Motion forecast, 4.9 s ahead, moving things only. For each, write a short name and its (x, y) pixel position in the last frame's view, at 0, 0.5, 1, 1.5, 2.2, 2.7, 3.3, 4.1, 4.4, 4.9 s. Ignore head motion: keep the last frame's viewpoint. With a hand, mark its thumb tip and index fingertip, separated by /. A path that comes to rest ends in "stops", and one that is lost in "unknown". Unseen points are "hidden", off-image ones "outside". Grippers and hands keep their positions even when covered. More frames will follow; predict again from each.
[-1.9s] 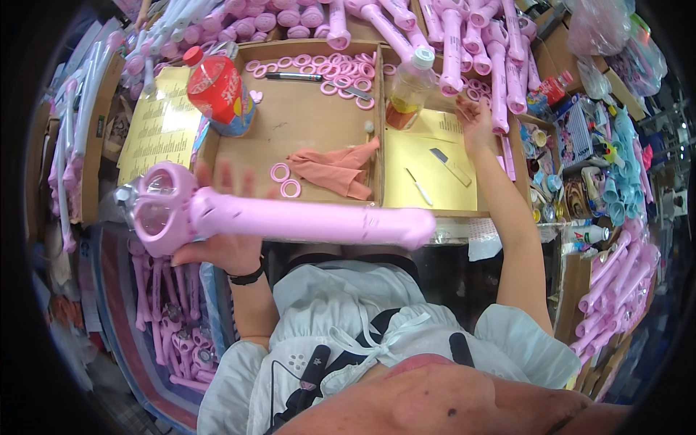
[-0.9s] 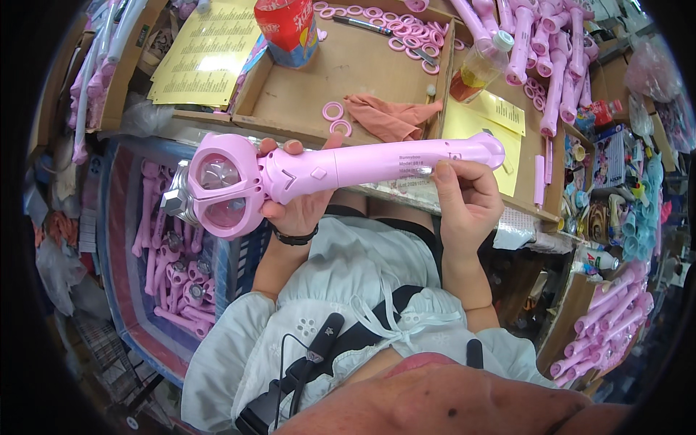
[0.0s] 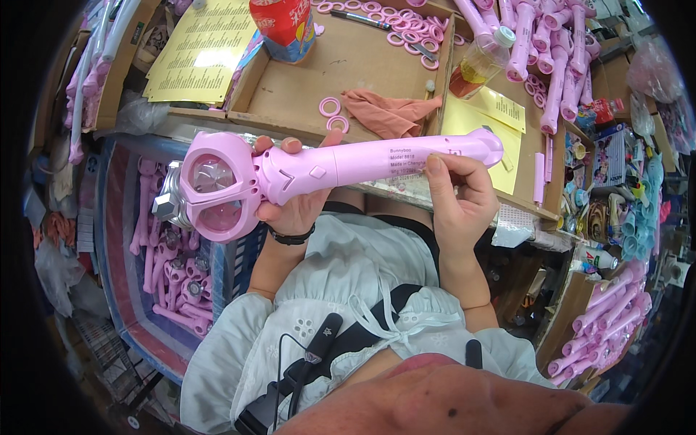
pink toy wand with silver crown: (329, 167) (331, 166) (320, 174) (363, 38) (360, 58) (322, 75) (272, 131) (279, 159) (281, 152) (280, 164)
clear sticker label with black text: (408, 163) (408, 162) (404, 160) (387, 98) (382, 130) (369, 153) (366, 163) (365, 170) (379, 164) (383, 176)
left hand: (259, 230)/(257, 142) (261, 231)/(261, 138) (260, 255)/(243, 155) (326, 53)/(364, 30) (363, 102)/(375, 69) (271, 115)/(375, 71) (279, 183)/(315, 76) (336, 206)/(272, 86) (359, 157)/(269, 82) (365, 170)/(255, 85)
right hand: (427, 164)/(434, 158) (426, 163)/(433, 159) (435, 157)/(478, 134) (385, 162)/(400, 124) (392, 171)/(415, 140) (375, 205)/(388, 166) (409, 173)/(421, 153) (387, 177)/(401, 179) (384, 178)/(396, 178) (395, 179)/(415, 170)

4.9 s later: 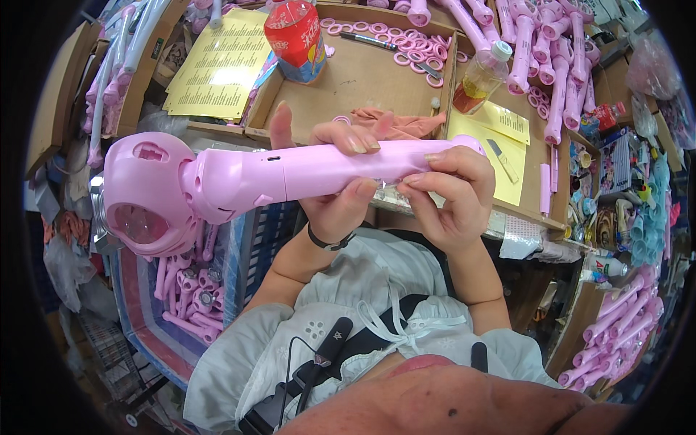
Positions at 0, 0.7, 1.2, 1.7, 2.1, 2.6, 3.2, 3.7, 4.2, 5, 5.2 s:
pink toy wand with silver crown: (294, 173) (291, 172) (296, 169) (298, 173) (299, 172) (325, 116) (325, 113) (347, 97) (374, 124) (367, 141) (366, 148)
clear sticker label with black text: (386, 184) (387, 189) (381, 186) (388, 191) (387, 190) (371, 185) (360, 170) (383, 167) (391, 191) (399, 201) (397, 197)
left hand: (369, 178)/(271, 103) (363, 182)/(276, 102) (367, 178)/(279, 99) (368, 185)/(282, 99) (361, 190)/(284, 98) (347, 142)/(370, 115) (329, 112)/(348, 100) (402, 204)/(406, 159) (380, 130)/(376, 105) (311, 92)/(324, 70) (320, 87)/(320, 68)
right hand: (398, 188)/(415, 179) (396, 196)/(416, 191) (385, 198)/(422, 172) (388, 192)/(415, 186) (385, 196)/(416, 177) (386, 163)/(387, 166) (401, 200)/(390, 184) (389, 241)/(390, 200) (383, 237)/(405, 204) (405, 261)/(402, 227) (416, 260)/(400, 232)

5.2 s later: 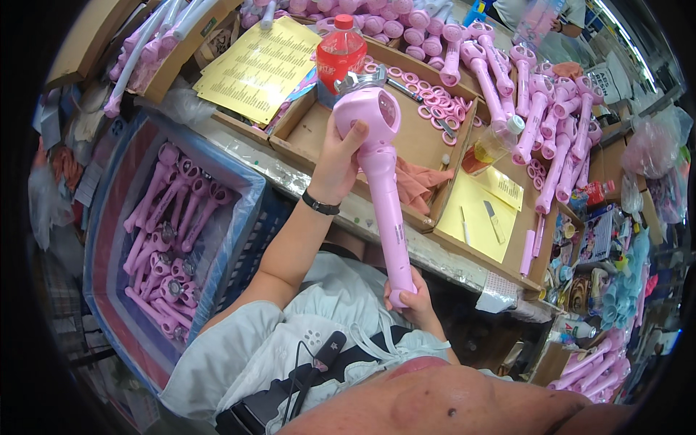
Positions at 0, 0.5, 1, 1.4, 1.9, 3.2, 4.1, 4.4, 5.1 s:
pink toy wand with silver crown: (382, 185) (399, 185) (388, 187) (409, 169) (398, 178) (356, 159) (379, 189) stops
small white-handled tool: (464, 226) (464, 226) (464, 226) (464, 226) (464, 226) (464, 226) (441, 196) (437, 197) (419, 196)
clear sticker label with black text: (399, 235) (403, 236) (408, 237) (403, 225) hidden (366, 209) (361, 245) (347, 242) (345, 244)
left hand: (360, 120)/(359, 102) (351, 116)/(362, 102) (367, 125)/(358, 112) (357, 114)/(358, 98) (386, 132)/(367, 105) (331, 127)/(370, 125) (369, 135)/(402, 146) (377, 141)/(400, 145) (404, 177)/(386, 148)
right hand: (402, 296)/(390, 268) (418, 296)/(390, 274) (416, 294)/(393, 273) (392, 275)/(405, 246) (404, 270)/(420, 239) (432, 238)/(450, 223) (441, 206)/(451, 196) (439, 205)/(446, 196) (423, 211)/(430, 205)

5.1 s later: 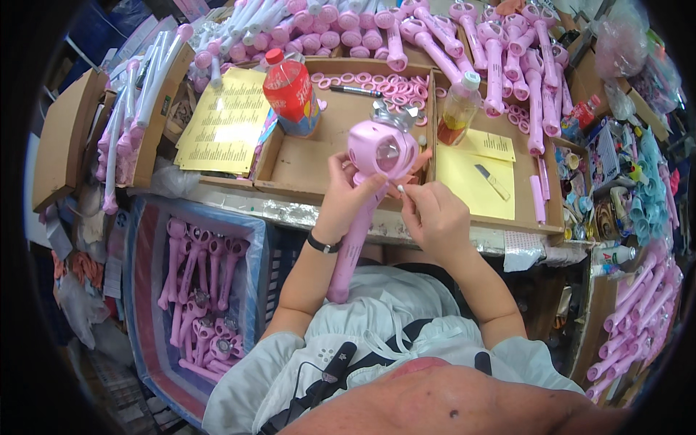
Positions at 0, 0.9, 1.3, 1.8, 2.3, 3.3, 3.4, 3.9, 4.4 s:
pink toy wand with silver crown: (367, 196) (379, 172) (379, 179) (362, 207) (321, 197) (377, 165) (450, 87) (462, 29) hidden
small white-handled tool: (399, 187) (411, 190) (401, 202) (395, 220) (447, 197) stops
left hand: (380, 174)/(358, 153) (394, 192)/(347, 148) (397, 203)/(355, 152) (374, 229)/(368, 189) (271, 217)/(300, 143) (305, 148)/(342, 120) (347, 152)/(348, 132) (393, 192)/(392, 179) (390, 209)/(390, 198)
right hand: (408, 199)/(411, 192) (414, 197)/(413, 196) (404, 208)/(408, 198) (398, 226)/(401, 216) (405, 250)/(410, 209) (405, 267)/(408, 230) (459, 202)/(464, 175) (462, 45)/(469, 48) (502, 35)/(502, 21)

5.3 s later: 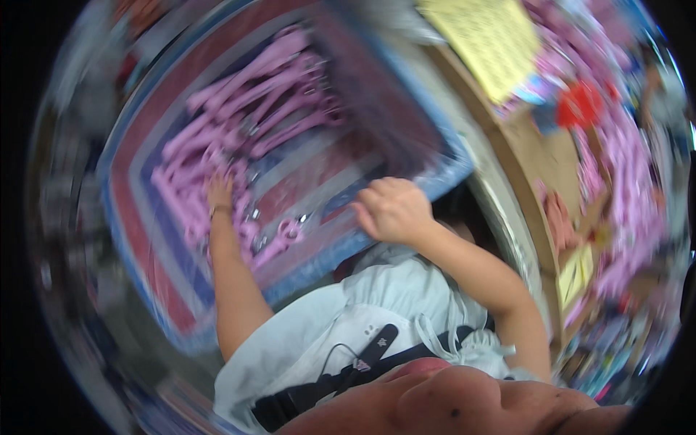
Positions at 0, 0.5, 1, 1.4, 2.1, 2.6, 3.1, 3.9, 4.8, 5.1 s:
pink toy wand with silver crown: hidden (207, 222) (305, 191) (486, 112) (553, 201) (565, 216) (590, 238) (556, 189) (525, 258) (522, 251)
orange cloth: (559, 221) (559, 221) (559, 221) (559, 221) (591, 212) (566, 212) (587, 217) (469, 282) (569, 264) (565, 241)
left hand: (227, 189)/(229, 175) (200, 192)/(193, 176) (149, 208)/(51, 201) (507, 246)/(520, 192) (532, 248)/(534, 222) (526, 252)/(536, 215) (515, 236)/(523, 222) (581, 152)/(577, 152) (549, 253)/(537, 249) (536, 256)/(537, 229)
right hand: (358, 208)/(373, 205) (351, 203)/(366, 202) (396, 202)/(424, 134) (466, 248)/(483, 210) (583, 215)/(596, 211) (578, 215)/(569, 203) (600, 230)/(593, 219) (480, 287)/(483, 273) (578, 274)/(577, 259) (579, 249)/(582, 237)

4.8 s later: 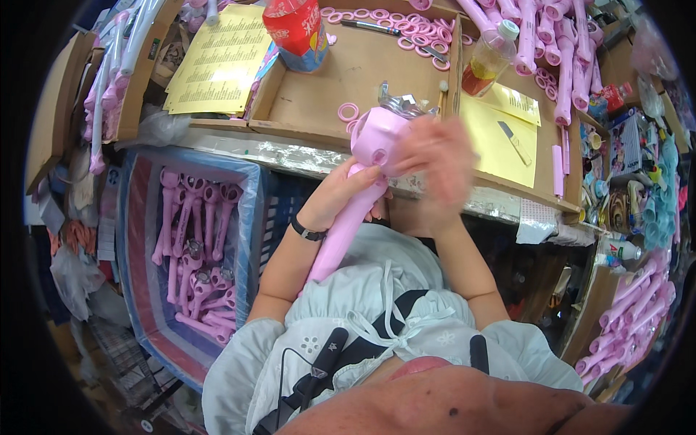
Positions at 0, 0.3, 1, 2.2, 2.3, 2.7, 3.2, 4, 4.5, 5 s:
pink toy wand with silver crown: (361, 196) (363, 189) (360, 181) (366, 186) (369, 184) (361, 174) (307, 146) (317, 146) (333, 144) (334, 142)
orange cloth: (430, 150) (415, 128) (426, 119) (434, 162) (439, 152) (399, 160) (408, 95) stops
small white-handled tool: (469, 153) (469, 153) (469, 153) (469, 153) (469, 153) (469, 153) (469, 153) (469, 137) (381, 126) (375, 130)
left hand: (377, 169)/(385, 169) (382, 179)/(368, 152) (373, 166)/(362, 144) (383, 198)/(367, 143) (390, 195)/(347, 126) (377, 192)/(326, 133) (327, 144)/(294, 114) (260, 124)/(323, 90) (286, 118)/(338, 96) (322, 123)/(328, 96)
right hand: (415, 162)/(407, 145) (412, 129)/(406, 113) (421, 121)/(416, 96) (433, 170)/(436, 128) (441, 155)/(427, 119) (384, 174)/(383, 151) (360, 198)/(375, 147) (462, 141)/(457, 123) (393, 136)/(396, 125) (396, 142)/(385, 124)

